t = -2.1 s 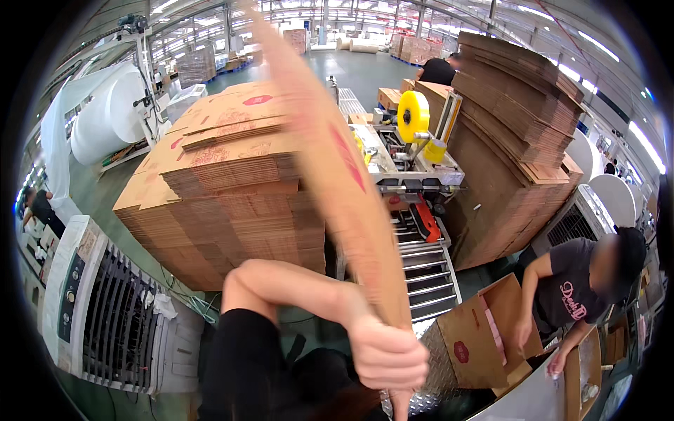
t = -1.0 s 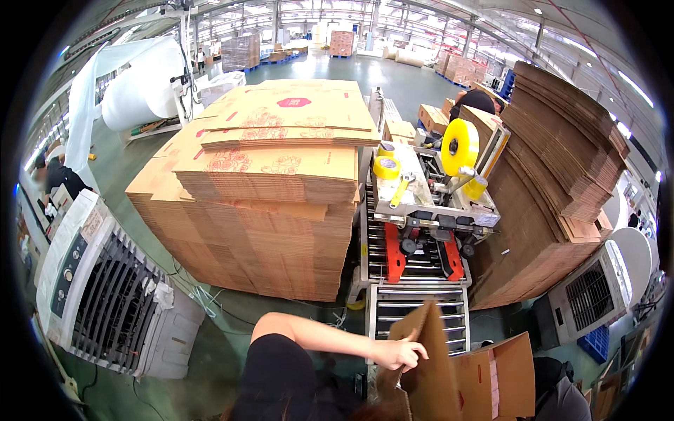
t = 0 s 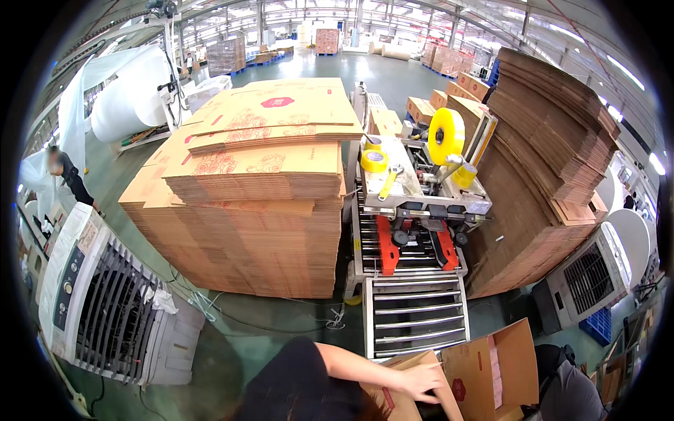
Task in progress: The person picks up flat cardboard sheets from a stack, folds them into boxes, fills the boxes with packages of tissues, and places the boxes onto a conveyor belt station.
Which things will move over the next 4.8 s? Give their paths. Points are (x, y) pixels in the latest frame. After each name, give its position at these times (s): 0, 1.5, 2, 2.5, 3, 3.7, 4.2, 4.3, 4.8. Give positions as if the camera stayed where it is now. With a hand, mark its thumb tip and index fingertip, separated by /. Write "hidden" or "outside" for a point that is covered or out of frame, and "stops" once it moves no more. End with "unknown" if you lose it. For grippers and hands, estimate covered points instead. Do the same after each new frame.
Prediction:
brown cardboard box with red logo: (413, 389) (417, 400) (431, 417) stops
left hand: (429, 397)/(437, 381) (404, 336)/(402, 336) (405, 383)/(423, 377) outside outside outside outside outside outside

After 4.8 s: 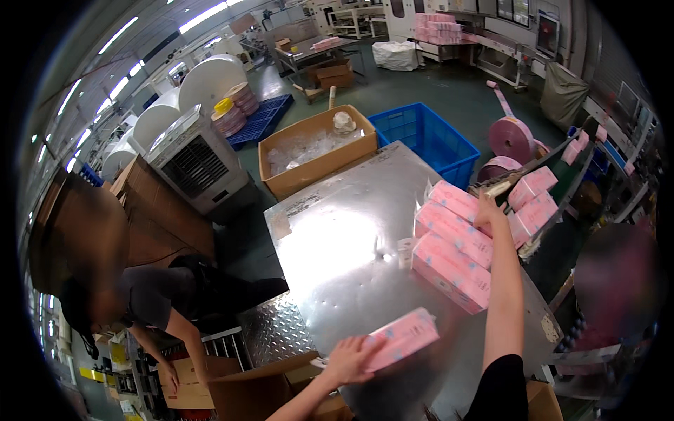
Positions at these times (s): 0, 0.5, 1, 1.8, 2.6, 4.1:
row of pink tissue packs: (437, 279) (400, 338) (425, 327) (419, 366) (265, 383) (308, 409)
left hand: (372, 371)/(382, 336) (397, 352)/(395, 334) (376, 324)/(358, 288) (356, 363)/(365, 361) (217, 412)/(219, 392) (282, 404)/(278, 398)
right hand: (474, 225)/(479, 191) (374, 301)/(363, 279) (497, 262)/(500, 249) (502, 366)/(494, 361) (353, 405)/(342, 380) (328, 392)/(322, 388)

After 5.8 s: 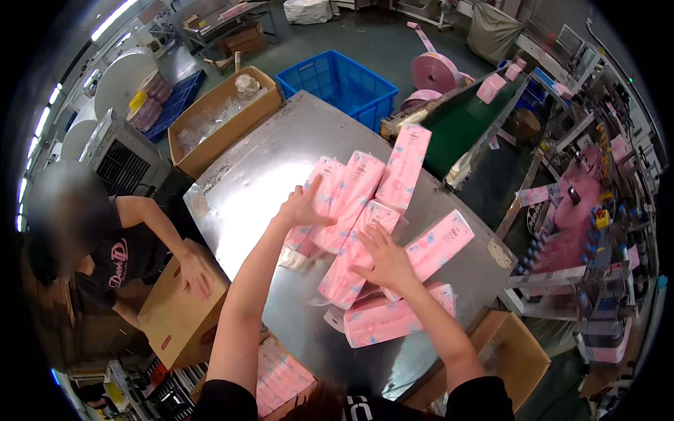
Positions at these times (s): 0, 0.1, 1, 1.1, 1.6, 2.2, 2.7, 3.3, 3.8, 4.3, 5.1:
brown cardboard box with red logo: (272, 381) (272, 381) (272, 381) (272, 381) (272, 381) (272, 381) (272, 381) (272, 381) (272, 381) (245, 400) (198, 400)
row of pink tissue packs: (366, 253) (360, 277) (367, 318) (371, 323) (371, 327) (351, 346) (228, 385) (257, 419) (265, 387) (252, 396) (202, 405)
left hand: (332, 226)/(316, 178) (320, 252)/(312, 200) (317, 305)/(283, 259) (315, 330)/(275, 293) (306, 328)/(271, 296) (285, 354)/(293, 343) (206, 414)/(201, 393) outside (234, 385)/(230, 373) (229, 420)/(219, 414) (201, 399)/(188, 387)
right hand: (353, 268)/(360, 235) (352, 305)/(351, 275) (450, 311)/(490, 294) (439, 297)/(484, 271) (433, 324)/(479, 292) (439, 321)/(428, 318) (335, 346)/(318, 325) (315, 411)/(284, 393) (266, 345)/(263, 338) (263, 386)/(266, 382) outside/(223, 406)

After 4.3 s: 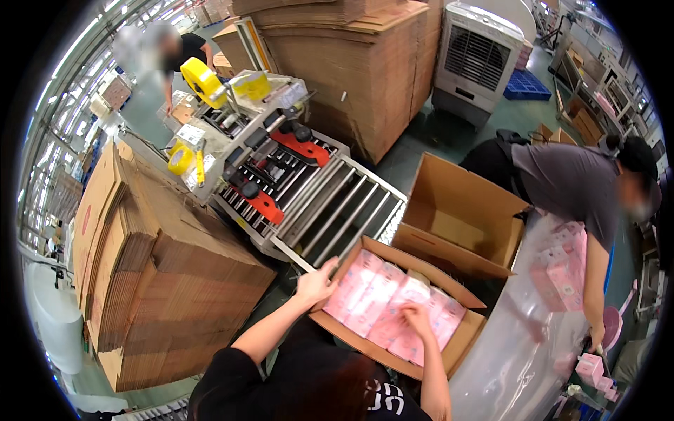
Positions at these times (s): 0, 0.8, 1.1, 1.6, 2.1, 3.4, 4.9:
brown cardboard box with red logo: (395, 307) (330, 226) (338, 218) (324, 229) (297, 183) (221, 192) hidden
brown cardboard box with red logo: (97, 210) (97, 210) (97, 210) (97, 210) (97, 210) (85, 231) (83, 286)
row of pink tissue packs: (392, 307) (337, 239) (355, 221) hidden hidden hidden hidden
left hand: (337, 283)/(336, 265) (319, 222)/(323, 199) (353, 199)/(361, 195) (323, 225)/(328, 213) (297, 179)/(300, 169) (126, 197)/(120, 183) (108, 338)/(94, 320)
right hand: (402, 312)/(401, 311) (320, 283)/(350, 268) (351, 261)/(377, 239) (358, 291)/(365, 291) (349, 235)/(355, 230) (377, 322)/(375, 315) (385, 344)/(387, 333)

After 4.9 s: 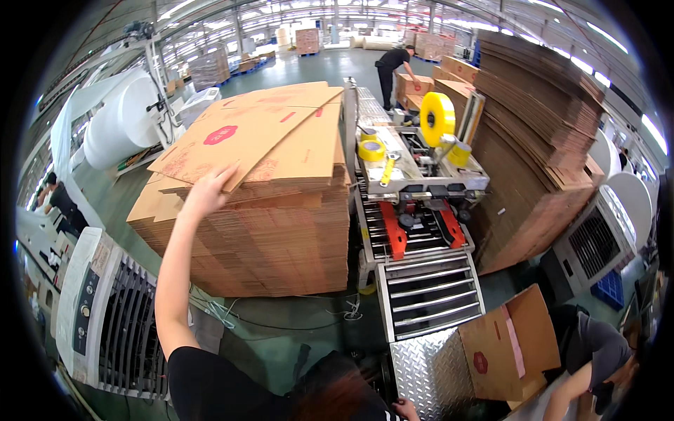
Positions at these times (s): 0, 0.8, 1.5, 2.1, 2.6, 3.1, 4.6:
brown cardboard box with red logo: (242, 134) (454, 334) (441, 374) (447, 390) (456, 383) (440, 332) (449, 378)
left hand: (227, 189)/(237, 166) (501, 268)/(486, 268) (413, 333)/(426, 335) (416, 373)/(415, 382) (499, 353)/(507, 349) (418, 253)/(417, 250) (425, 343)/(433, 334)
right hand: (390, 404)/(397, 398) (446, 400)/(454, 401) (463, 413)/(490, 416) outside (443, 418)/(467, 413) (455, 400)/(454, 411) outside

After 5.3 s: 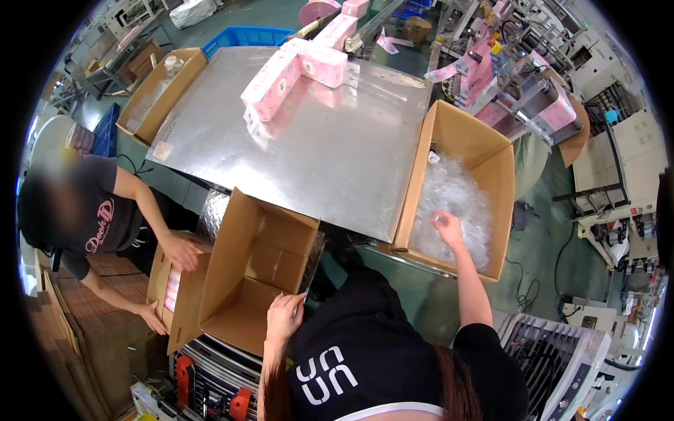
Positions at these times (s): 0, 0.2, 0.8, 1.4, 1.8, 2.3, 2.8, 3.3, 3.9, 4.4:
row of pink tissue packs: (295, 72) (295, 72) (295, 72) (295, 72) (290, 70) (239, 119) (253, 117) (306, 105) (324, 154) (228, 183)
small clear plastic hook: (438, 219) (453, 209) (267, 252) hidden hidden hidden hidden hidden hidden hidden
left hand: (302, 301)/(304, 295) (306, 296)/(309, 291) (252, 235)/(258, 235) (296, 151)/(289, 140) (247, 116)/(224, 100) (221, 168)/(194, 159) (232, 132)/(201, 128) (275, 147)/(239, 128) (276, 186)/(282, 189) (212, 271)/(203, 249)
right hand: (432, 223)/(433, 213) (446, 208)/(446, 203) (279, 240)/(278, 238) (395, 110)/(403, 96) (325, 68)/(329, 75) (309, 59)/(316, 39) (315, 63)/(300, 55) (360, 95)/(365, 71) (384, 113)/(378, 120) (316, 104)/(297, 103)

